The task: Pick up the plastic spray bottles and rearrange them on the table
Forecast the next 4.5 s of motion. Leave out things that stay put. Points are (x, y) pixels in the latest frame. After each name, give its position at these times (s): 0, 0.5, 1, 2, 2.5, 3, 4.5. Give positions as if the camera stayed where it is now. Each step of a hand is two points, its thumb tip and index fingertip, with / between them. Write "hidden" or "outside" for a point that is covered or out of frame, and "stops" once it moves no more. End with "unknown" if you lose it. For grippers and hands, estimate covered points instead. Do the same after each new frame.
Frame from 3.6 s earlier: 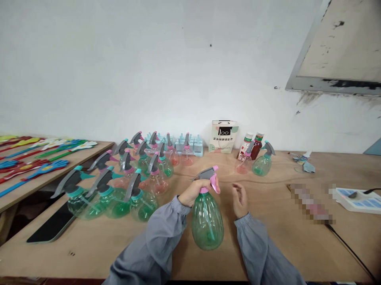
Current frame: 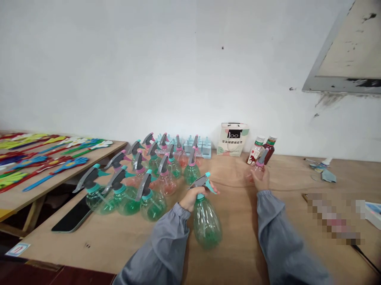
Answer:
green spray bottle with teal trigger: (207, 216) (207, 218) (208, 214) (186, 199) (186, 195) (188, 191) (189, 191)
pink spray bottle: (257, 169) (255, 191) (255, 192) (252, 191) (250, 191) (235, 196) (227, 200)
left hand: (207, 192)/(211, 189) (207, 190)/(211, 190) (206, 188)/(207, 188) (191, 179)/(190, 174) (192, 185)/(188, 180) (191, 184)/(189, 182) (191, 185)/(190, 179)
right hand: (251, 169)/(261, 164) (248, 192)/(257, 183) (248, 193)/(256, 184) unknown

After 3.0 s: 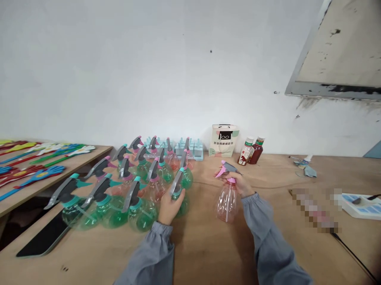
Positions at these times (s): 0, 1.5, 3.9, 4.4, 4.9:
green spray bottle with teal trigger: (179, 198) (180, 198) (180, 198) (181, 199) (196, 201)
pink spray bottle: (227, 198) (220, 203) (268, 170) (267, 168) (265, 165)
left hand: (183, 189)/(181, 187) (183, 190)/(182, 184) (183, 190)/(182, 185) (183, 192)/(184, 186) (194, 201)/(194, 190)
right hand: (226, 177)/(218, 169) (218, 181)/(216, 179) (259, 171)/(275, 167) unknown

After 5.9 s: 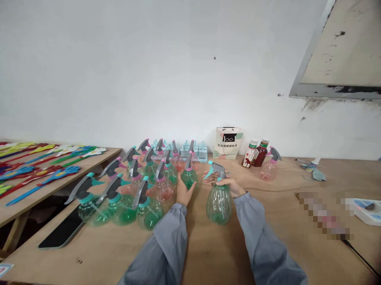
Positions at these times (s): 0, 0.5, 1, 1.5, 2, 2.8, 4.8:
green spray bottle with teal trigger: (219, 199) (216, 200) (221, 206) (220, 205) (219, 206) (218, 204) hidden
left hand: (194, 181)/(180, 171) (194, 183)/(183, 172) (196, 185)/(184, 175) stops

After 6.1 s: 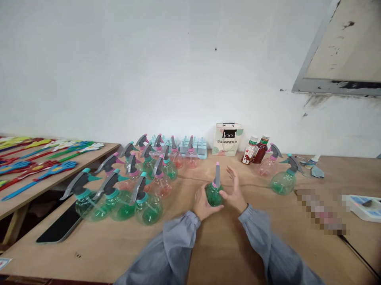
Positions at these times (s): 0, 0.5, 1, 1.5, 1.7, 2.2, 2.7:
green spray bottle with pink trigger: (215, 190) (219, 192) (222, 190) (226, 203) (226, 205) (226, 207) (224, 208)
pink spray bottle: (190, 157) (190, 157) (196, 157) (190, 178) stops
left hand: (222, 207)/(210, 185) (199, 158)/(186, 150) (200, 161)/(191, 154) (195, 185)/(185, 176) stops
right hand: (217, 189)/(228, 169) (214, 181)/(217, 168) (219, 178)/(215, 168) (220, 179)/(210, 175) (222, 180)/(214, 177) (223, 184)/(217, 181) (221, 186)/(220, 185)

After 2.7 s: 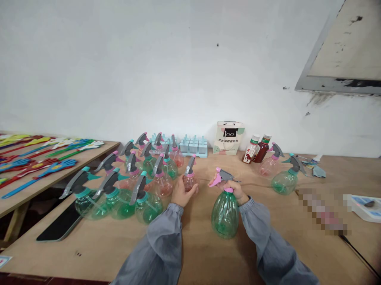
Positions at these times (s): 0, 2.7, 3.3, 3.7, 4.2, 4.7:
green spray bottle with pink trigger: (226, 209) (310, 200) stops
pink spray bottle: (189, 179) (192, 181) (214, 195) (221, 193) (221, 205) (219, 203)
green spray bottle with teal trigger: (148, 204) (148, 204) (148, 204) (148, 204) (185, 195) (190, 181)
left hand: (195, 185)/(186, 175) (197, 186)/(187, 175) (214, 205)/(208, 187) (151, 200)/(122, 196) (191, 195)/(181, 186) (196, 191)/(184, 174)
right hand: (223, 186)/(221, 185) (324, 208)/(344, 206) (212, 178)/(223, 163) (214, 181)/(213, 168) (216, 185)/(207, 176) (218, 182)/(214, 178)

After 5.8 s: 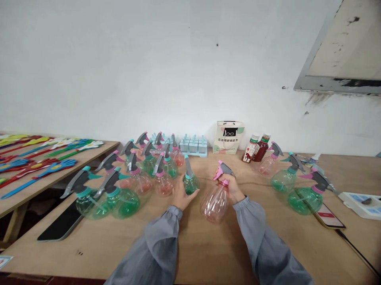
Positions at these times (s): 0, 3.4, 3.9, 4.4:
pink spray bottle: (215, 199) (344, 232) stops
green spray bottle with teal trigger: (190, 180) (210, 197) (218, 198) (216, 199)
pink spray bottle: (164, 180) (164, 180) (166, 177) (176, 180)
left hand: (197, 189)/(185, 173) (180, 188)/(170, 177) (173, 177)/(165, 174) (182, 182)/(177, 177)
right hand: (219, 179)/(215, 174) (203, 191)/(216, 168) (218, 175)/(213, 170) (216, 178)/(211, 175)

